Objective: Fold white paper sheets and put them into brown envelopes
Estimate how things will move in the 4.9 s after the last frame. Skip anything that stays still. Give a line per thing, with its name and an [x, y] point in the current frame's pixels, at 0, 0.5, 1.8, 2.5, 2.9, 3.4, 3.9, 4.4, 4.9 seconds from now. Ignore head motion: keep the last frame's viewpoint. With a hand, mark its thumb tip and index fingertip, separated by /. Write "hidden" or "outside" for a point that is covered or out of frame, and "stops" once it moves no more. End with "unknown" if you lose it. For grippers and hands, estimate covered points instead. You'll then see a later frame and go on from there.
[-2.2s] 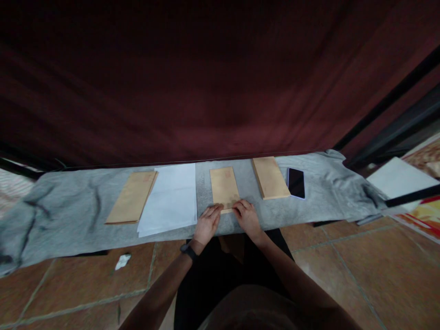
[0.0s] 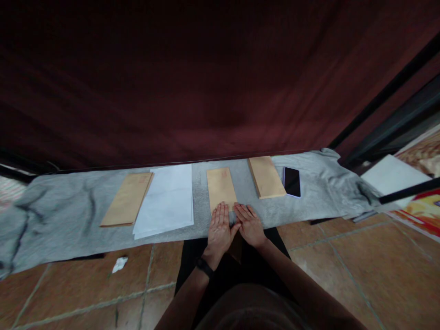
left hand: [238, 224]/[229, 205] [232, 225]/[227, 208] [233, 225]/[225, 207] [233, 225]/[225, 210] [228, 226]/[223, 210] [227, 225]/[222, 207] [226, 225]/[218, 209] [230, 226]/[226, 211] [227, 227]/[225, 212]
right hand: [239, 221]/[232, 208] [234, 216]/[229, 205] [214, 185]/[212, 175] [214, 206]/[209, 194] [217, 217]/[215, 203] [230, 224]/[227, 209] [236, 222]/[233, 207] [237, 220]/[234, 207] [230, 224]/[227, 211]

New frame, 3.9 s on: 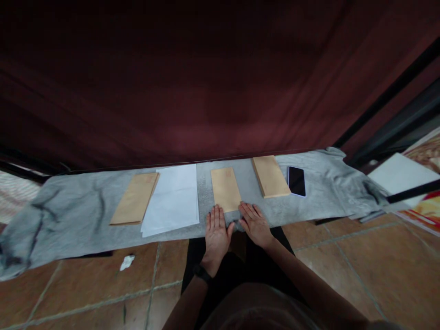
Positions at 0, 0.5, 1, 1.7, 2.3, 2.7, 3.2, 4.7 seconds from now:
left hand: [231, 223]/[224, 207] [235, 224]/[232, 210] [232, 226]/[230, 211] [229, 222]/[224, 209] [238, 222]/[232, 209] [231, 224]/[223, 210] [230, 225]/[223, 211] [237, 222]/[233, 208]
right hand: [241, 221]/[238, 206] [242, 219]/[239, 206] [235, 223]/[232, 210] [241, 220]/[238, 207] [242, 219]/[239, 208] [242, 219]/[238, 207] [234, 225]/[230, 212] [240, 222]/[236, 209]

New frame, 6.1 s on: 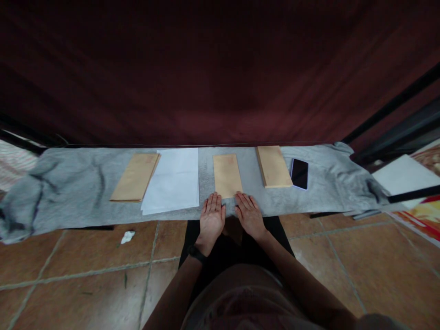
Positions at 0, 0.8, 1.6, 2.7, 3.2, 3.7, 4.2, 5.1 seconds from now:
brown paper envelope: [227, 175] [226, 175] [227, 175] [233, 168] [225, 174] stops
left hand: [223, 208]/[220, 197] [230, 208]/[224, 196] [220, 197]/[219, 191] [237, 194]/[237, 196] [228, 194]/[226, 194] [219, 194]/[214, 189] [240, 182]/[238, 173] [234, 174]/[237, 165]
right hand: [236, 209]/[234, 196] [238, 208]/[236, 196] [241, 207]/[239, 195] [240, 194]/[237, 197] [238, 201]/[234, 201] [235, 207]/[232, 195] stops

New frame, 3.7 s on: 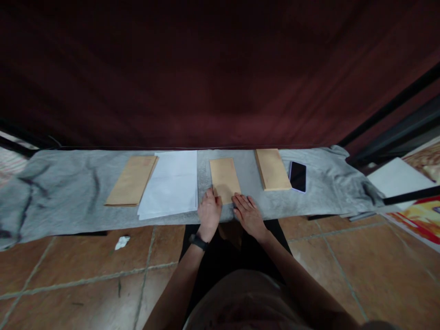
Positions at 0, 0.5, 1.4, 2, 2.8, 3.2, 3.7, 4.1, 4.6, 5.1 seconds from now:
left hand: [219, 197]/[214, 192] [240, 185]/[238, 176] [233, 177]/[236, 168] [236, 198]/[239, 188] [226, 219]/[225, 200] [223, 220]/[222, 202] stops
right hand: [235, 210]/[232, 198] [235, 209]/[233, 199] [235, 209]/[232, 197] [236, 210]/[233, 200] [239, 211]/[237, 198] [242, 210]/[239, 198] [225, 200]/[220, 191] [221, 184]/[218, 174] [225, 170]/[224, 162] [214, 179]/[212, 169]

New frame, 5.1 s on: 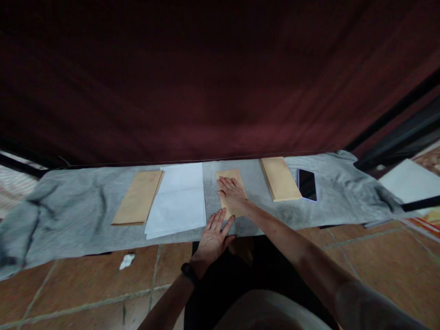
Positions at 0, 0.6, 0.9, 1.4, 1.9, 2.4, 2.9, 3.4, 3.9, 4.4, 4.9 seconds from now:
left hand: [232, 235]/[233, 217] [233, 235]/[234, 217] [233, 235]/[234, 217] [235, 230]/[235, 215] [244, 201]/[242, 189] [240, 186]/[239, 176] [239, 183]/[239, 174] [241, 202]/[242, 190] [240, 230]/[241, 213] [235, 236]/[231, 215] [232, 236]/[235, 218]
right hand: [221, 191]/[218, 180] [234, 185]/[237, 175] [237, 200]/[238, 188] [244, 229]/[240, 212] [243, 228]/[240, 214] [243, 227]/[241, 211] [243, 228]/[241, 211] [243, 227]/[241, 213] [244, 227]/[241, 212] [252, 227]/[249, 211] [238, 232]/[234, 217]

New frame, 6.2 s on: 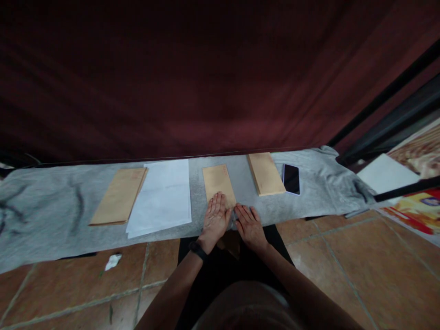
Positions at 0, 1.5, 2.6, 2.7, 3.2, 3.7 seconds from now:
left hand: [228, 210]/[224, 196] [224, 179]/[223, 171] [236, 216]/[238, 202] [236, 220]/[238, 204] [230, 231]/[231, 212] [225, 231]/[226, 213]

